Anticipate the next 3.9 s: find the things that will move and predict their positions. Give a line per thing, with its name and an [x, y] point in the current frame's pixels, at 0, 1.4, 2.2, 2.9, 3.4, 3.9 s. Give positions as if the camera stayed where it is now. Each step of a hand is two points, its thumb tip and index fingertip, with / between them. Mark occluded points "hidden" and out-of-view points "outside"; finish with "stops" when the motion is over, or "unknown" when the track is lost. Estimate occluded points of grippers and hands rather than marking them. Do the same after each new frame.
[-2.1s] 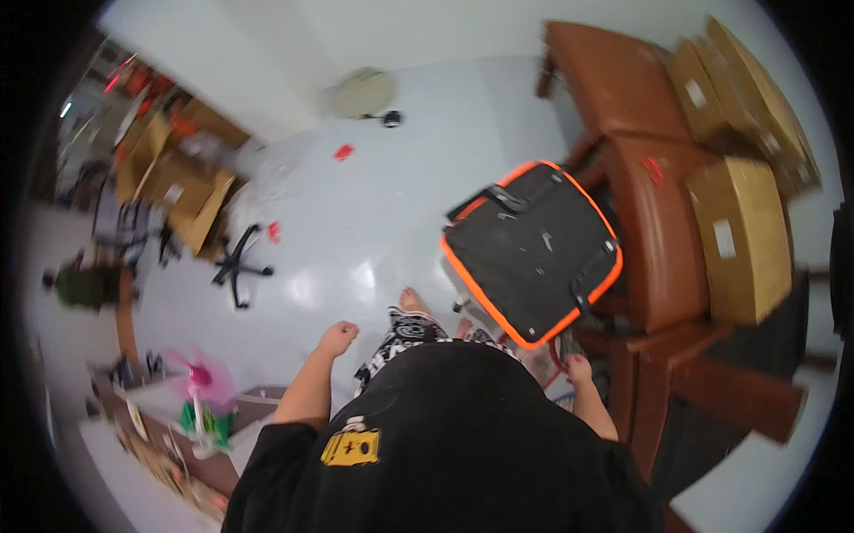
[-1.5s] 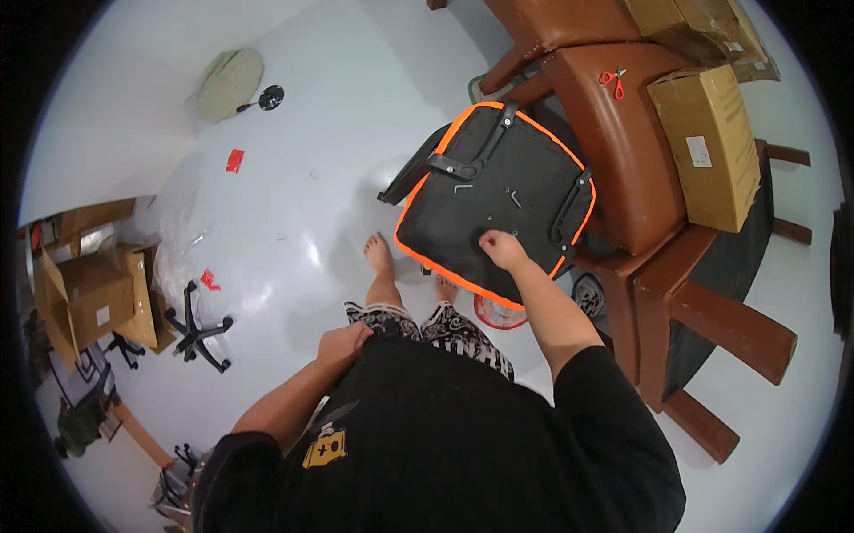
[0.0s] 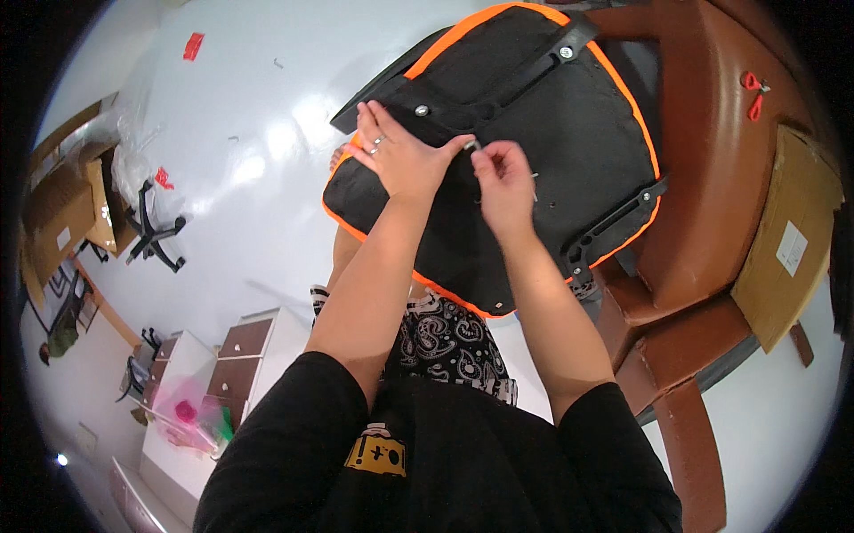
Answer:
black plastic armrest: [467, 116] [415, 105] stops
silver hex key: [474, 145] [408, 111] [405, 114] [432, 119] [437, 119] [449, 125]
silver bolt: [422, 111] [424, 110] [423, 112] [441, 116] [449, 115] [455, 117]
left hand: [467, 140]/[367, 106] [346, 106]/[362, 110] [349, 111]/[364, 116] [385, 121]/[366, 120] [390, 116]/[372, 112] [384, 120]/[368, 115]
right hand: [472, 157]/[480, 152] [458, 107]/[453, 99] [456, 119]/[458, 111] [475, 121]/[477, 114] [472, 122]/[482, 126] [471, 125]/[475, 128]

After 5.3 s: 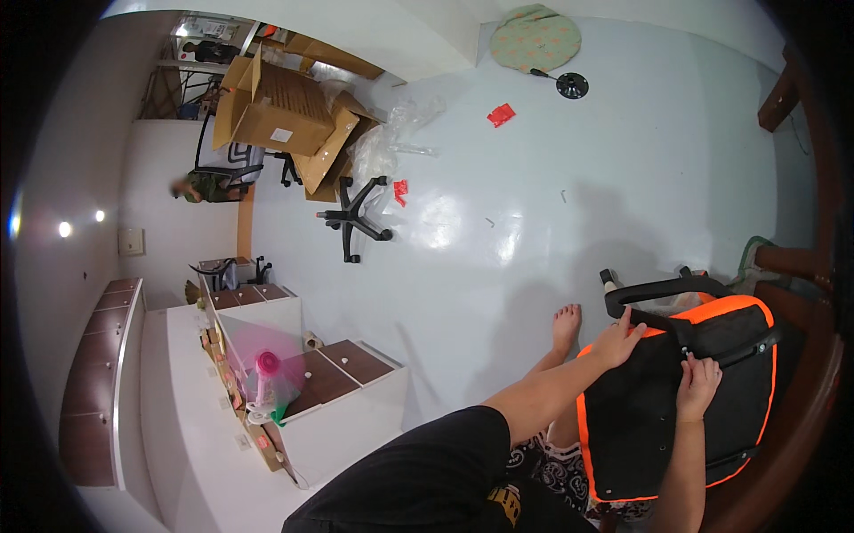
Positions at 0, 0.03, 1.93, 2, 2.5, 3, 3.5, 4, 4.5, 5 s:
black plastic armrest: [682, 336] [681, 336] [678, 331] [679, 331] [673, 325] [665, 316] [675, 327] [674, 324] [678, 323] [679, 345]
silver hex key: [689, 354] [688, 355] [690, 346] [692, 344] [686, 330] [677, 348] [668, 365] [658, 381] stops
silver bolt: [685, 349] [684, 349] [680, 344] [681, 344] [677, 339] [678, 340] [679, 341] [679, 342] [678, 348] [623, 393]
left hand: [642, 325]/[626, 306] [642, 325]/[625, 306] [636, 320]/[619, 301] [638, 319]/[621, 301] [633, 312]/[616, 294] [648, 322]/[614, 296] [649, 320]/[616, 296] [646, 315]/[627, 294] [682, 333]/[676, 293] [678, 337]/[674, 309]
right hand: [685, 364]/[690, 358] [685, 364]/[690, 358] [697, 348]/[706, 344] [697, 345]/[707, 340] [691, 325]/[693, 315] [669, 341]/[671, 323] [662, 366]/[668, 363] [677, 341]/[687, 335] [674, 355]/[685, 353] [631, 398]/[633, 398]

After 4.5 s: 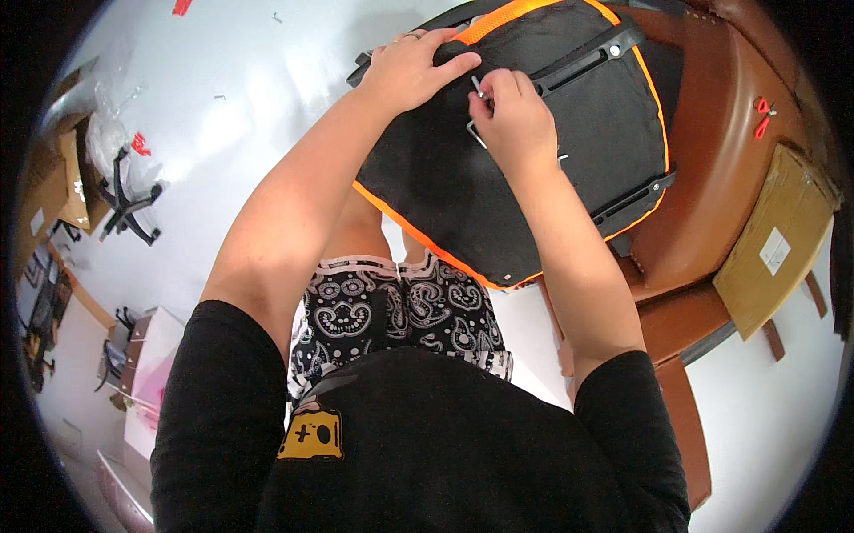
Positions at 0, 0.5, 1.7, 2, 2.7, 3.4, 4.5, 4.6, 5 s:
black chair seat with orange trim: [518, 144] [518, 144] [487, 158] [475, 161] [463, 168] [476, 168] [498, 144] [499, 143] [518, 155]
black plastic armrest: [462, 59] [483, 84] [462, 79] [459, 87] [453, 83] [459, 73] [483, 85] [476, 90] [487, 78]
silver bolt: [476, 87] [439, 173] [415, 158] [392, 209] [379, 206] [388, 211] [378, 192] [375, 191] [384, 183]
left hand: [473, 66]/[441, 26] [470, 74]/[450, 46] [467, 61]/[462, 53] [471, 68]/[460, 70] [488, 64]/[455, 58] [497, 52]/[482, 55] [503, 56]/[485, 50] [497, 59]/[480, 53] [502, 53]/[499, 32]
right hand: [474, 98]/[490, 89] [453, 175]/[457, 172] [414, 174]/[419, 175] [391, 222]/[385, 209] [378, 214]/[370, 195] [386, 217]/[374, 196] [377, 201]/[369, 192] [377, 200]/[369, 194] [384, 192]/[377, 184]

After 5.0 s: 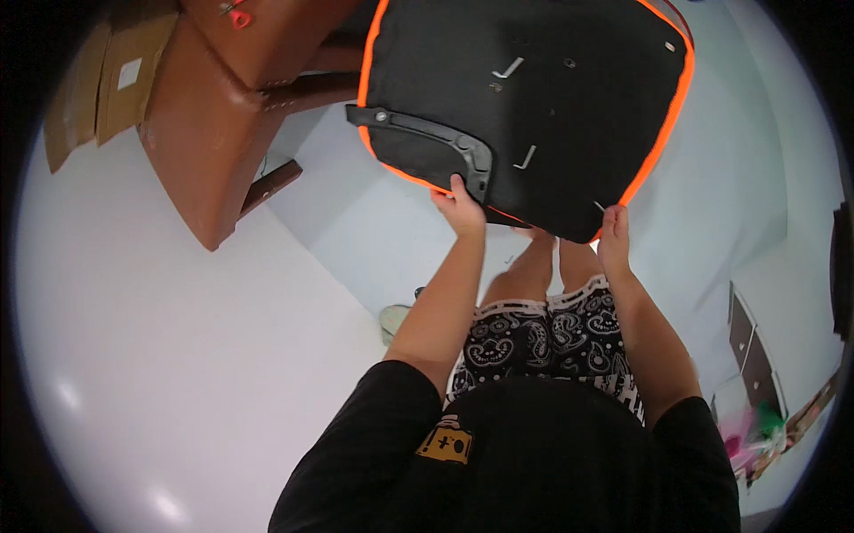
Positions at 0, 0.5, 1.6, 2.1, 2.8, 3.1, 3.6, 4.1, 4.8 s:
black chair seat with orange trim: [527, 96] [581, 102] [628, 137] stops
black plastic armrest: [476, 163] [557, 170] [598, 164] [609, 167] [614, 169] [615, 174] [609, 183] [602, 174] [582, 156]
silver hex key: [527, 159] [527, 159] [527, 159] [527, 159] [527, 159] [527, 159] [527, 159] [636, 180] [591, 180]
silver bolt: [600, 207] [646, 226] [624, 195] [623, 190] [615, 196] [614, 202] [613, 212] [602, 200] [588, 179]
left hand: [449, 176]/[438, 174] [545, 150]/[558, 132] [584, 179]/[586, 181] [591, 179]/[592, 187] [598, 188]/[595, 193] [596, 195]/[594, 200] [597, 199]/[591, 196] [580, 192]/[577, 188] [559, 175]/[562, 164]
right hand: [607, 209]/[603, 211] [647, 227]/[649, 228] [628, 200]/[636, 192] [628, 195]/[632, 186] [614, 198]/[628, 201] [615, 210]/[628, 212] [621, 210]/[631, 218] [631, 195]/[632, 187] [590, 190]/[591, 189]

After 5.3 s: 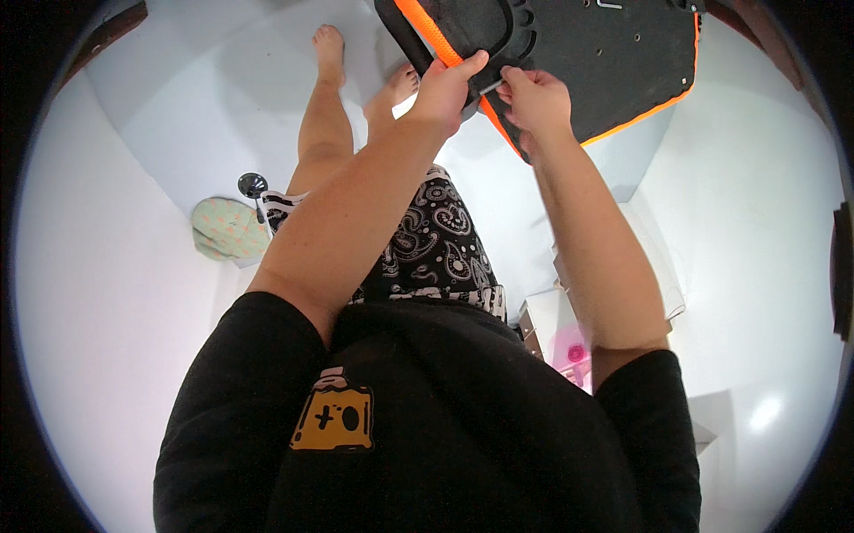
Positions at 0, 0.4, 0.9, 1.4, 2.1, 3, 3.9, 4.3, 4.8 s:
black plastic armrest: [514, 47] [521, 56] [528, 62] [523, 66] [526, 63] [536, 48] [539, 51] stops
silver hex key: [492, 87] [500, 95] [521, 97] [519, 102] [517, 97] hidden [530, 67] [522, 76] [526, 77]
silver bolt: [505, 74] [511, 82] [517, 89] [512, 93] [513, 88] hidden [522, 76] stops
left hand: [485, 50]/[482, 43] [497, 59]/[490, 59] [502, 70]/[481, 66] [505, 104]/[482, 91] [500, 126]/[486, 78] [493, 111]/[490, 94] [497, 107]/[496, 82] [498, 110]/[491, 90] [498, 108]/[488, 88]
right hand: [504, 70]/[509, 78] [502, 97]/[520, 89] [536, 87]/[518, 101] [518, 106]/[530, 114] [505, 94]/[518, 101] [500, 81]/[508, 66] [537, 77]/[532, 49] [543, 78]/[527, 70] [529, 77]/[535, 61]

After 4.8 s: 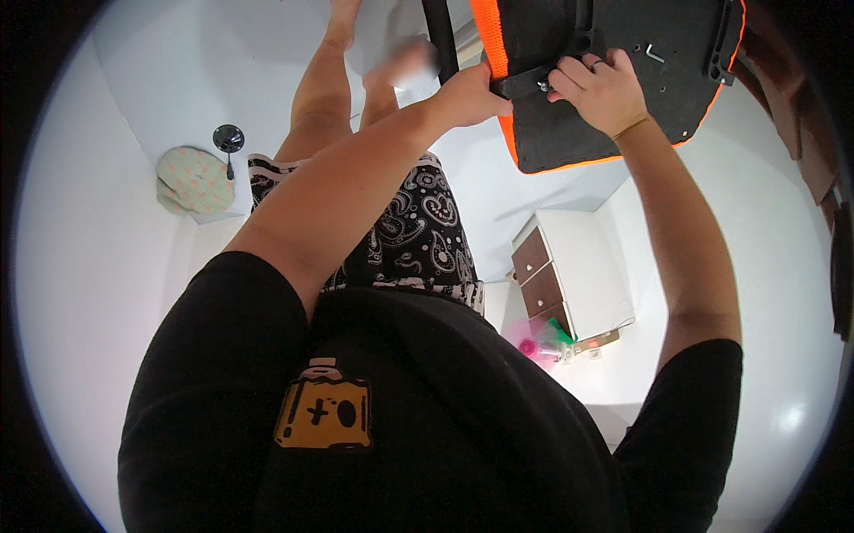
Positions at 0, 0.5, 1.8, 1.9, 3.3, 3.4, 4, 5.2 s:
black plastic armrest: [563, 63] [548, 65] [568, 134] [568, 134] [549, 89] stops
silver hex key: [547, 88] hidden [559, 153] [559, 152] [512, 94] [510, 92] [505, 77] [508, 116]
silver bolt: [542, 85] hidden [558, 147] [559, 147] hidden hidden [503, 84] [521, 107]
left hand: [509, 109]/[502, 87] [497, 99]/[489, 95] [524, 124]/[500, 117] [520, 137]/[496, 134] [562, 79]/[569, 75] [597, 69]/[604, 67] [546, 24]/[614, 54] [552, 48]/[618, 62]
right hand: [551, 89]/[561, 76] [538, 88]/[529, 104] [567, 158]/[548, 164] [567, 155]/[553, 165] [517, 107]/[497, 84] [513, 85]/[508, 56] [525, 75]/[488, 71] [504, 121]/[493, 127]

